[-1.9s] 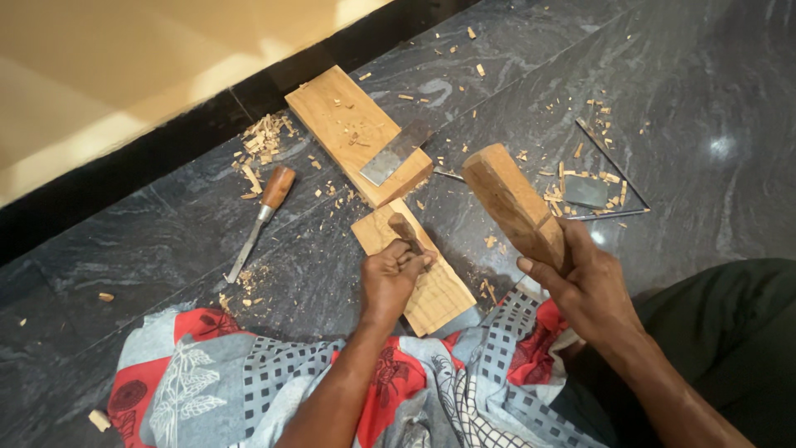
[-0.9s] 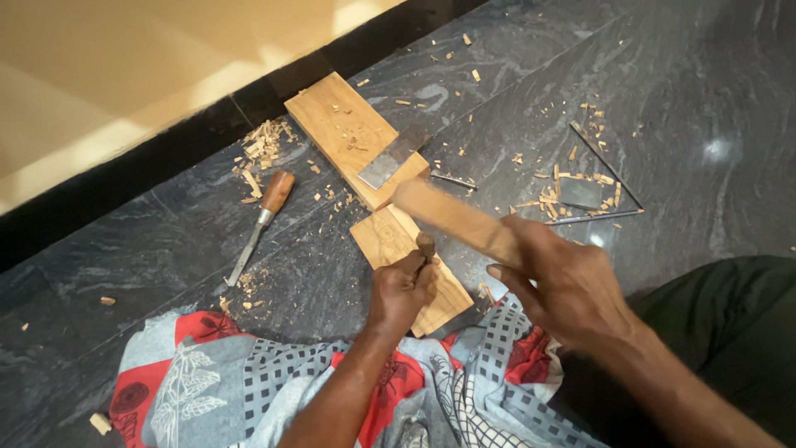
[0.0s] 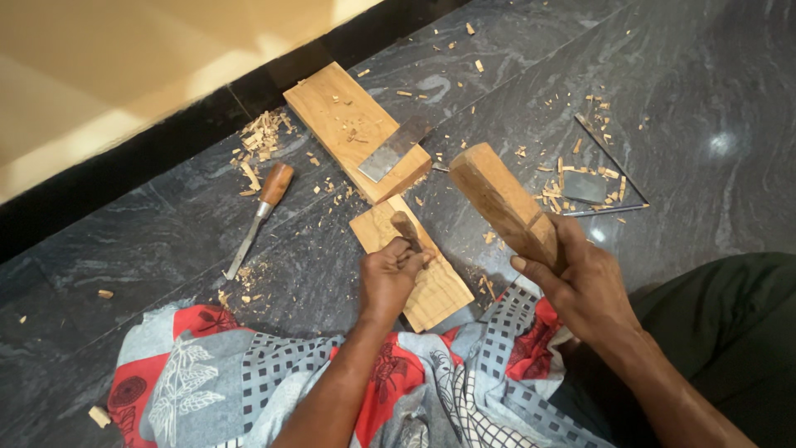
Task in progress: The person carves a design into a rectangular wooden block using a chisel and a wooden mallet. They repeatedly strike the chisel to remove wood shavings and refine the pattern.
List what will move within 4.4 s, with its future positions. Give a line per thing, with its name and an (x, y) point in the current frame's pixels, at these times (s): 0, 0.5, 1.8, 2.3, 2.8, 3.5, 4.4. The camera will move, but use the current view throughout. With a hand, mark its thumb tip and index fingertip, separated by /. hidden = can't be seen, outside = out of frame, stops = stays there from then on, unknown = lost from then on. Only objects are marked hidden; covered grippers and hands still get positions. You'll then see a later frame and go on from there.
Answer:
wooden mallet: (510, 212) (465, 234) (531, 233) (533, 233) (534, 182) (523, 201) (508, 208)
small carving chisel: (410, 236) (428, 248) (406, 237) (403, 235) (430, 248) (397, 236) (394, 237)
right hand: (520, 263)/(540, 223) (501, 279)/(503, 231) (528, 246)/(525, 239) (527, 250)/(526, 242) (536, 247)/(559, 209) (527, 255)/(545, 223) (519, 261)/(539, 216)

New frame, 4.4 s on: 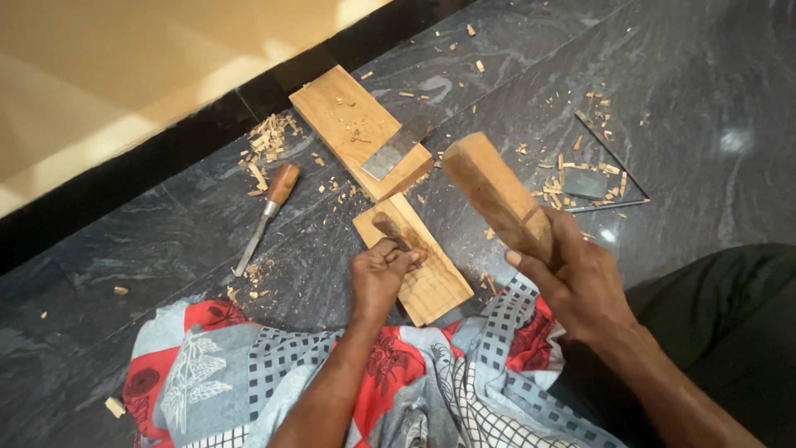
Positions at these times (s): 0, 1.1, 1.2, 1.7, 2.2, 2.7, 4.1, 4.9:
wooden mallet: (504, 205) (495, 214) (508, 217) (509, 257) (502, 263) (498, 258) (506, 265) (506, 265)
small carving chisel: (396, 236) (379, 240) (353, 220) (354, 225) (344, 223) (365, 218) (526, 224) (423, 275)
carved wooden block: (413, 260) (413, 260) (413, 260) (413, 260) (413, 260) (413, 260) (424, 280) (410, 225)
left hand: (416, 256)/(415, 252) (389, 236)/(384, 234) (365, 229)/(362, 221) (373, 231)/(374, 228) (357, 224)/(360, 222) (377, 225)/(382, 223) (475, 326)/(396, 272) (401, 271)/(353, 218)
right hand: (515, 257)/(534, 213) (509, 263)/(530, 229) (519, 260)/(534, 243) (504, 261)/(507, 254) (491, 270)/(508, 250) (486, 268)/(502, 230) (532, 231)/(524, 229) (430, 276)/(426, 261)

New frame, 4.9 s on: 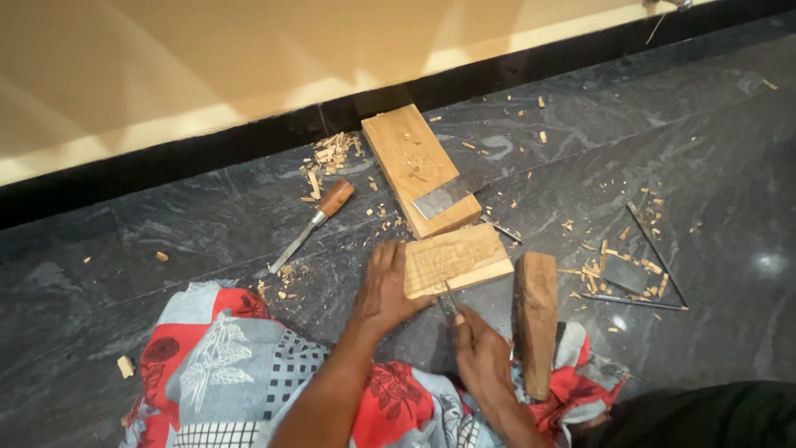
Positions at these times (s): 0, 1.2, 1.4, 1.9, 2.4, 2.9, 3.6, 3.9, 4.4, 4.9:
right hand: (462, 315)/(460, 299) (457, 326)/(453, 297) (458, 331)/(451, 295) (455, 333)/(446, 300) (455, 323)/(447, 296) (460, 324)/(452, 295) (462, 324)/(451, 295) (459, 329)/(450, 297) (464, 322)/(458, 292) (464, 323)/(456, 292)

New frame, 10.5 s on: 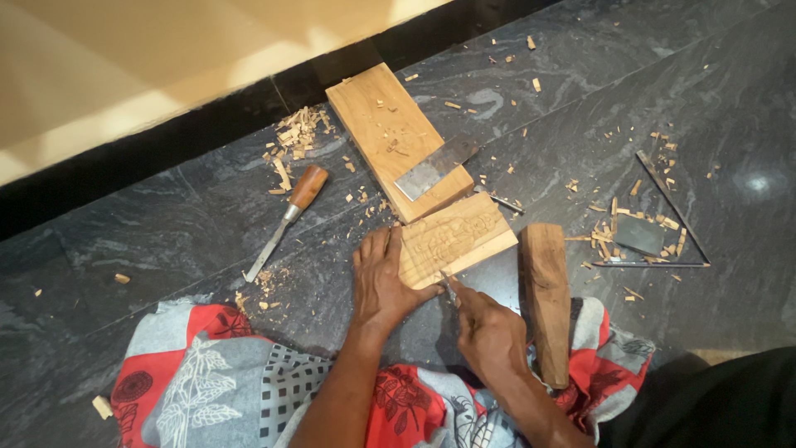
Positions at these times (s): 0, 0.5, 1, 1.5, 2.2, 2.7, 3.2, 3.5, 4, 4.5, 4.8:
small carving chisel: (455, 297) (452, 295) (457, 292) (454, 295) (456, 295) (454, 296) (451, 289) (449, 283) (503, 281) (594, 280) (584, 275)
carved wooden block: (454, 241) (453, 240) (452, 240) (453, 240) (455, 238) (453, 240) (454, 240) (453, 241) (456, 245) (455, 255) (480, 261)
left hand: (439, 291)/(397, 224) (439, 290)/(397, 225) (438, 291)/(397, 225) (439, 290)/(398, 224) (439, 289)/(398, 222) (438, 291)/(398, 224) (442, 290)/(398, 224) (438, 291)/(397, 228) (440, 293)/(400, 231) (429, 267)/(444, 271) (456, 312)/(421, 244)
right hand: (472, 313)/(454, 277) (465, 309)/(454, 279) (463, 301)/(454, 277) (464, 307)/(452, 278) (462, 307)/(452, 281) (462, 305)/(456, 288) (459, 296)/(452, 285) (446, 303)/(450, 287) (497, 278)/(499, 258) (599, 279)/(593, 264) (593, 277)/(577, 265)

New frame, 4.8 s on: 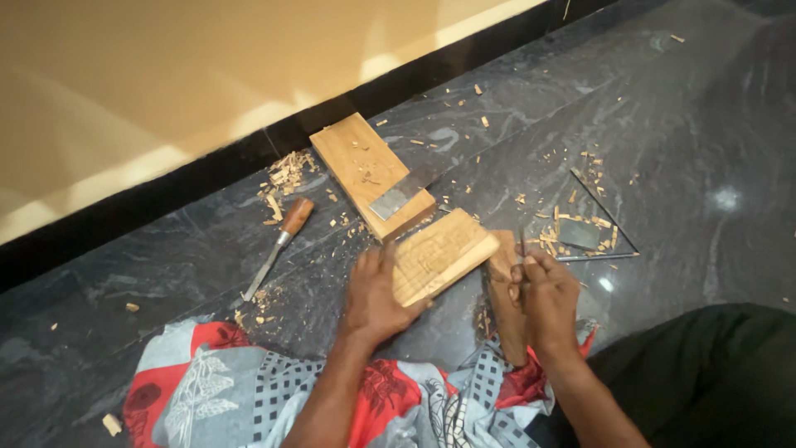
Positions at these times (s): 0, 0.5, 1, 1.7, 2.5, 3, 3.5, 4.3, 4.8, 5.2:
small carving chisel: (522, 260) (446, 286) (430, 292) (418, 287) (419, 283) (422, 284) (429, 268) (428, 273) (423, 274) (415, 258)
carved wooden block: (439, 258) (419, 250) stops
left hand: (423, 303)/(389, 248) (404, 296)/(375, 242) (404, 297)/(372, 239) (405, 301)/(372, 238) (403, 299)/(374, 240) (404, 299)/(373, 238) (406, 300)/(374, 237) stops
right hand: (528, 260)/(517, 253) (452, 292)/(448, 279) (433, 299)/(431, 287) (426, 293)/(410, 275) (429, 293)/(415, 271) (433, 296)/(421, 278) (442, 269)/(424, 267) (437, 281)/(423, 268) (433, 287)/(415, 269) (419, 247)/(419, 249)

